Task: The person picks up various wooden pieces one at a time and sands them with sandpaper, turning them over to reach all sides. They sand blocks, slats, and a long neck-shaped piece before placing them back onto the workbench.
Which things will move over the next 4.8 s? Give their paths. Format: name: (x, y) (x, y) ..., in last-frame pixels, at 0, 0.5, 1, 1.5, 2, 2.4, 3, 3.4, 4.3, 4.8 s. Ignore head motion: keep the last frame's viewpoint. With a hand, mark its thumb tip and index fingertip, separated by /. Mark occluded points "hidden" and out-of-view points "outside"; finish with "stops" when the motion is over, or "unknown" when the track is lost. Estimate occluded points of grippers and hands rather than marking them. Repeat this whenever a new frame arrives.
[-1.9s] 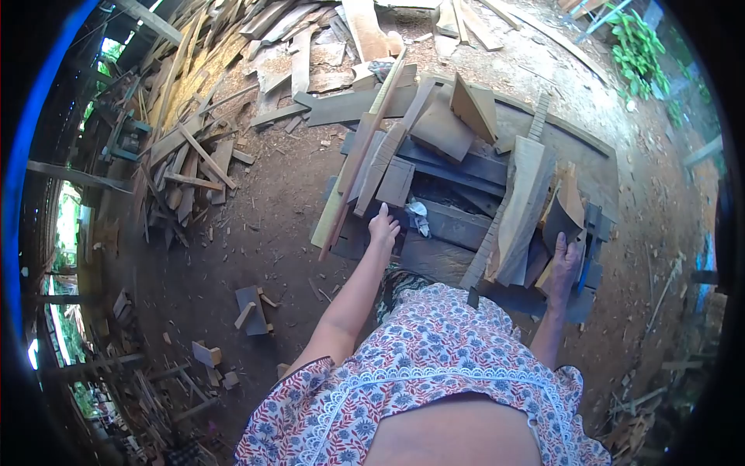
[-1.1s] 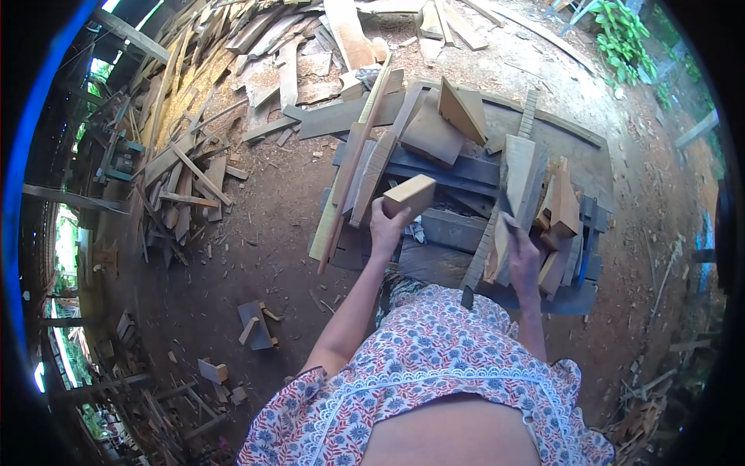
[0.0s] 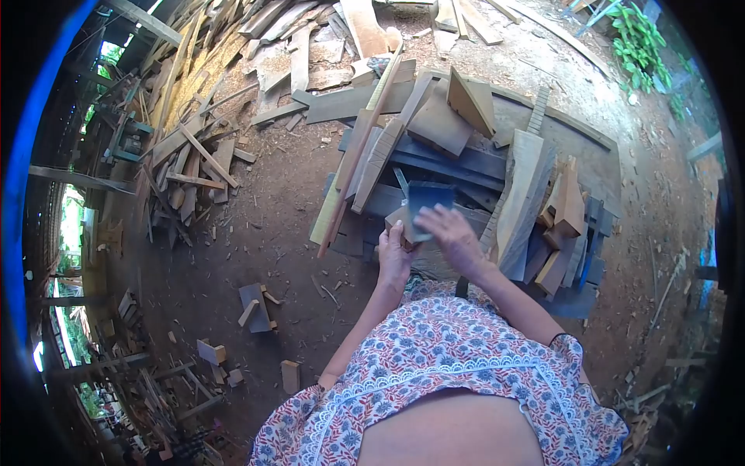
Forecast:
dark sandpaper sheet: (431, 204) (428, 218) (454, 223) (468, 205) (446, 200) (414, 235) (607, 235) (620, 301) (516, 180) (493, 210)
thick rectangular wooden block: (405, 225) (430, 217) (428, 212) (436, 222) (423, 220) (393, 212) (515, 243) (548, 257) (544, 247) (542, 242)
left hand: (397, 223)/(401, 220) (407, 225)/(421, 224) (410, 235)/(430, 229) (414, 242)/(435, 237) (433, 230)/(401, 210) (369, 204)/(401, 195) (519, 233)/(519, 215) (542, 264)/(563, 266) (361, 212)/(353, 218) (358, 198)/(361, 207)
right hand: (439, 234)/(424, 217) (447, 240)/(434, 225) (453, 226)/(449, 215) (466, 208)/(460, 200) (446, 219)/(435, 207) (435, 266)/(414, 252) (595, 250)/(590, 250) (609, 314)/(605, 309) (515, 196)/(517, 198) (489, 224)/(499, 215)

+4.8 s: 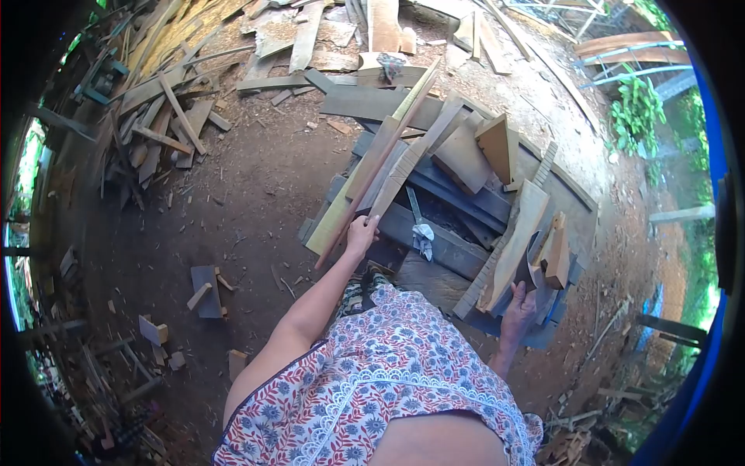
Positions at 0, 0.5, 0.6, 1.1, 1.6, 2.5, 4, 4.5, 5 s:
dark sandpaper sheet: (524, 270) (514, 234) (514, 229) (520, 237) (467, 230) (453, 231) (476, 235) (464, 238) (463, 244)
short tapered wooden plank: (397, 178) (399, 175) (400, 180) (444, 237) (446, 242) (451, 246) (451, 253) (449, 251) (455, 253)
left hand: (377, 217)/(375, 225) (374, 197)/(378, 202) (371, 197)/(376, 202) (412, 227)/(415, 223) (420, 220)/(426, 227) (426, 232)/(423, 240) (436, 243)/(422, 243) (434, 233)/(428, 242) (442, 234)/(438, 241)
right hand: (521, 283)/(526, 274) (510, 261)/(513, 244) (512, 256)/(515, 238) (516, 264)/(521, 248) (467, 265)/(472, 244) (449, 263)/(453, 241) (471, 257)/(474, 241) (456, 258)/(457, 242) (459, 267)/(460, 253)

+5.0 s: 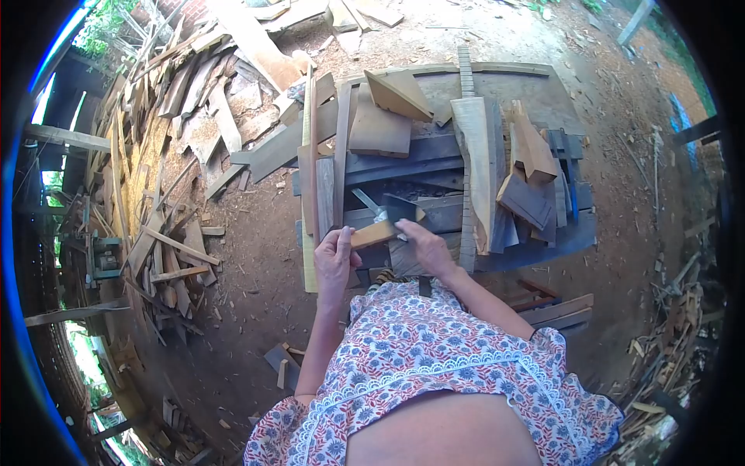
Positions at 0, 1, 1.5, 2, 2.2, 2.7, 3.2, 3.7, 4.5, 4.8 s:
dark sandpaper sheet: (399, 213) (452, 241) (429, 244) (402, 254) (402, 253) (353, 192) (375, 181) (402, 180) (423, 195) (508, 123)
short tapered wooden plank: (380, 232) (502, 148) stops
long thin reddish wooden stick: (312, 165) (312, 165) (312, 165) (307, 194) (302, 191) (291, 143) (341, 112) (371, 125) (383, 160) (386, 292)
left hand: (345, 228)/(355, 233) (489, 191)/(482, 181) (342, 243)/(336, 242) (323, 263)/(313, 264) (319, 259)/(312, 263) (317, 238)/(321, 241) (376, 220)/(366, 222) (398, 223)/(389, 224) (416, 244)/(409, 236) (398, 286)/(391, 278)
right hand: (411, 236)/(403, 223) (452, 250)/(454, 235) (433, 257)/(430, 246) (403, 259)/(401, 248) (402, 257)/(403, 248) (366, 218)/(352, 196) (364, 200)/(381, 165) (384, 189)/(414, 163) (420, 177)/(422, 177) (510, 107)/(501, 115)

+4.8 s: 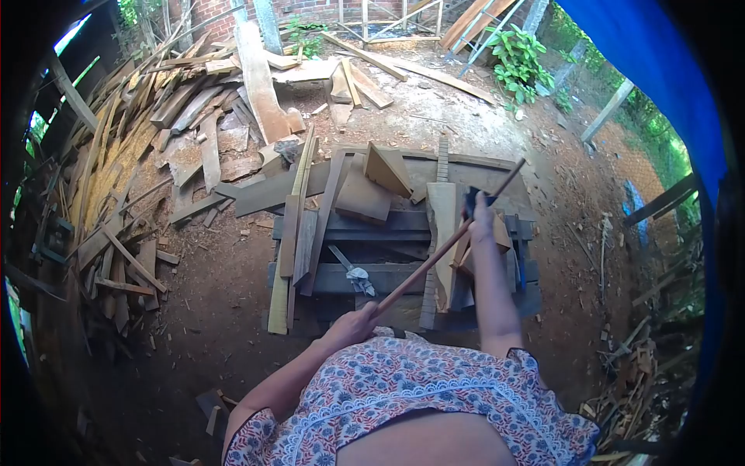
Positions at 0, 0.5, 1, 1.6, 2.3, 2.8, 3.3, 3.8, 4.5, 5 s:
dark sandpaper sheet: (476, 203) (588, 204) (543, 264) (441, 286) (411, 242) (358, 251) (368, 261) (414, 192) (356, 277) (411, 207)
long thin reddish wooden stick: (452, 241) (426, 257) (420, 219) stops
thick gray-brown wooden plank: (305, 246) (305, 246) (305, 246) (306, 245) (341, 252) (368, 215) (362, 220) (374, 255) (364, 234) (349, 264)
left hand: (378, 321)/(372, 314) (324, 335)/(324, 323) (399, 282)/(399, 292) (328, 261)/(314, 253) (327, 249)/(333, 243) (338, 244)/(354, 232) (331, 238)/(346, 222) (343, 263)/(357, 246) (339, 230)/(357, 227) (323, 258)/(351, 259)
right hand: (480, 190)/(471, 196) (598, 196)/(586, 192) (557, 255)/(541, 251) (460, 273)/(436, 267) (414, 259)/(406, 239) (353, 284)/(338, 255) (357, 264)/(369, 218) (414, 184)/(434, 158) (360, 271)/(357, 242) (410, 202)/(413, 187)

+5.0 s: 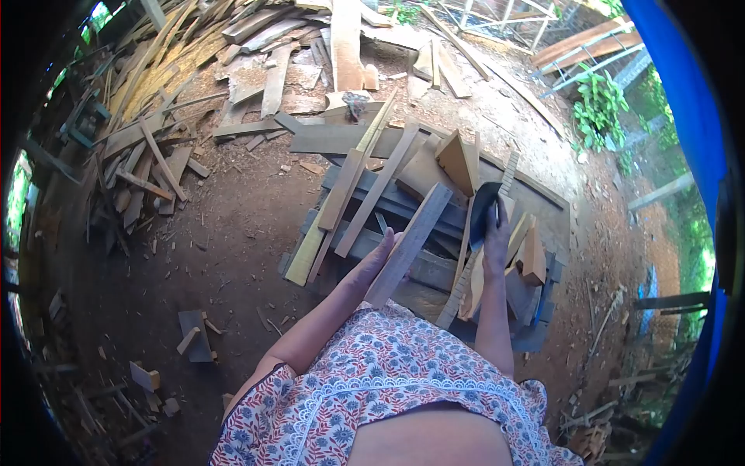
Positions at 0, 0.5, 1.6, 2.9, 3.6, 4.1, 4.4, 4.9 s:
dark sandpaper sheet: (485, 212) (390, 266) (558, 342) (410, 258) (369, 237) (424, 187) (378, 233) (371, 243)
thick gray-brown wooden plank: (409, 245) (390, 210) (525, 243) stops
short flat brown wooden slat: (341, 190) (341, 190) (341, 190) (343, 182) (363, 197) (381, 243) (372, 219) (384, 206)
left hand: (391, 231)/(415, 242) (371, 216)/(388, 222) (531, 267)/(524, 253) (341, 207)/(324, 197) (352, 209)/(361, 213) (364, 252)/(385, 253) (357, 227)/(381, 232) (361, 242)/(378, 241)
right hand: (487, 208)/(493, 194) (396, 252)/(402, 225) (565, 328)/(566, 320) (412, 279)/(416, 262) (385, 260)/(368, 244) (431, 198)/(422, 177) (394, 256)/(383, 237) (391, 264)/(369, 254)

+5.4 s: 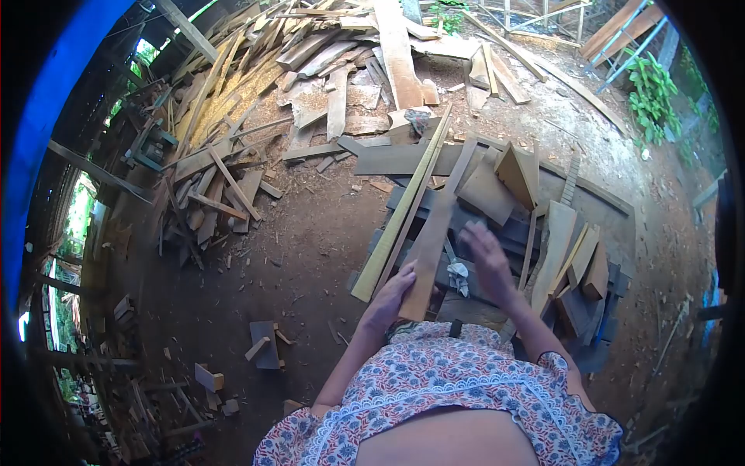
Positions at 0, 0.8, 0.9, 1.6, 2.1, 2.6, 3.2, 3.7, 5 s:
dark sandpaper sheet: (471, 233) (471, 224) (487, 203) (540, 219) (549, 241) (625, 292) (618, 252) (485, 229) (449, 222)
short flat brown wooden slat: (427, 255) (425, 282) (430, 269) (469, 276) (494, 282) (600, 274) (587, 273) stops
long flat brown wooden slat: (453, 183) (453, 183) (453, 183) (453, 183) (453, 183) (453, 183) (440, 204) (455, 202) (388, 236)
left hand: (413, 268)/(427, 261) (411, 285)/(421, 274) (405, 293)/(428, 280) (438, 295)/(453, 296) (461, 292)/(477, 303) (419, 265)/(430, 269) (415, 273)/(403, 259) (432, 268)/(427, 269) (310, 263)/(328, 273)
right hand: (480, 254)/(466, 234) (488, 238)/(474, 215) (491, 234)/(486, 205) (519, 231)/(524, 213) (535, 258)/(536, 261) (605, 302)/(596, 316) (601, 279)/(603, 279) (489, 269)/(490, 248) (454, 239)/(446, 223)

